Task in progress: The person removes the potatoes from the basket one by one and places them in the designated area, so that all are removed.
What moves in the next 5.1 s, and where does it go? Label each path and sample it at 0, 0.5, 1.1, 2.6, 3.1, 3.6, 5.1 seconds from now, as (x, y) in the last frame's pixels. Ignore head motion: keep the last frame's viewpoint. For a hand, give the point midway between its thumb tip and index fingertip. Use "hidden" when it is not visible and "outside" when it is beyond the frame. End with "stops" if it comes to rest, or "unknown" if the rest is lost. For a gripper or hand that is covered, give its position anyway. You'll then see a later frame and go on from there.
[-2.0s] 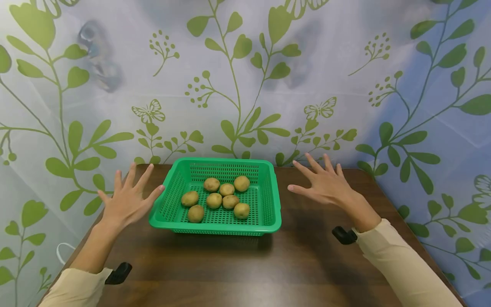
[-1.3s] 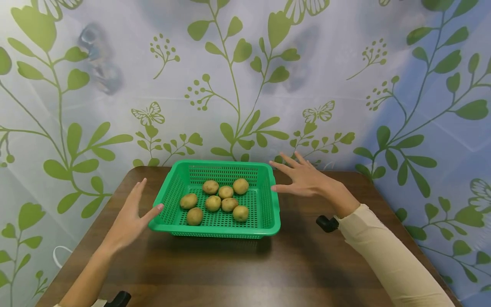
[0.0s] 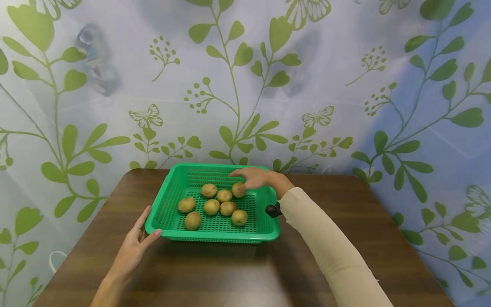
yellow-brown potato: (239, 190) (238, 190) (240, 195) (255, 180) (272, 174) (293, 175) (293, 195)
right hand: (235, 183) (238, 189) (241, 197) (257, 182) (274, 176) (296, 176) (295, 195)

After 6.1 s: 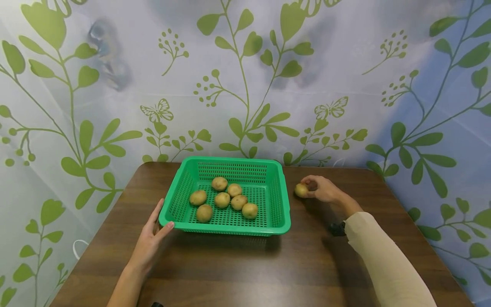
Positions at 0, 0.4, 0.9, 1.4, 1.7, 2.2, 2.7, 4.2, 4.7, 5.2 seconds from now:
right hand: (306, 190) (304, 184) (301, 180) (295, 177) (292, 174) (284, 173) (273, 177) (244, 191) (245, 203) (250, 211)

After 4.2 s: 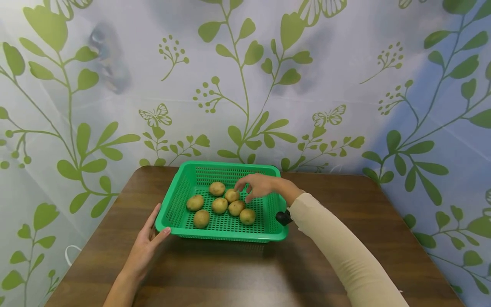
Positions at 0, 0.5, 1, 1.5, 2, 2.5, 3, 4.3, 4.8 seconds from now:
round yellow potato: (247, 217) (247, 217) (247, 217) (248, 218) (249, 219) (250, 221) (246, 216) (249, 196) (260, 190)
right hand: (242, 196) (243, 209) (248, 217) (248, 218) (250, 221) (252, 223) (248, 219) (251, 198) (261, 192)

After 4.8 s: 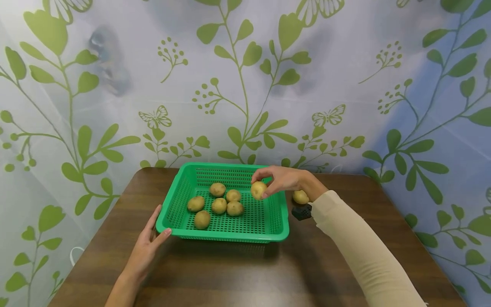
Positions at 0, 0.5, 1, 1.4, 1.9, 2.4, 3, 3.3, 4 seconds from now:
round yellow potato: (259, 190) (268, 188) (278, 185) (288, 185) (303, 187) (312, 189) (317, 193) (318, 194) (317, 198)
right hand: (261, 192) (270, 190) (279, 187) (289, 186) (304, 187) (314, 190) (319, 193) (320, 194) (319, 199)

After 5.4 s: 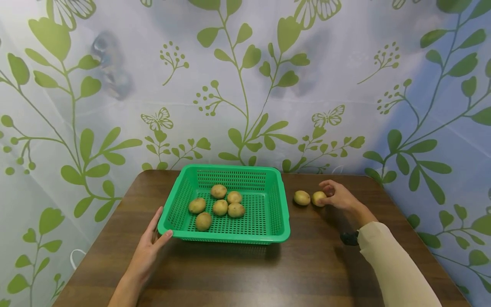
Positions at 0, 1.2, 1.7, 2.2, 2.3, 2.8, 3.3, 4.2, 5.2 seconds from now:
right hand: (322, 194) (320, 180) (313, 178) (306, 178) (303, 177) (292, 178) (280, 176) (265, 173) (240, 174)

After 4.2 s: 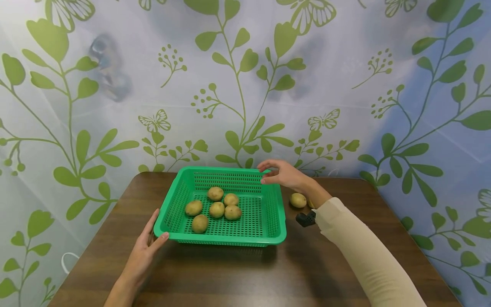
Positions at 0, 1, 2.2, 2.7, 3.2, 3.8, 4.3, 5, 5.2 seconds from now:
right hand: (262, 175) (237, 176) (229, 201) (229, 206) (233, 214) (232, 219) (233, 219) (232, 213) (231, 211)

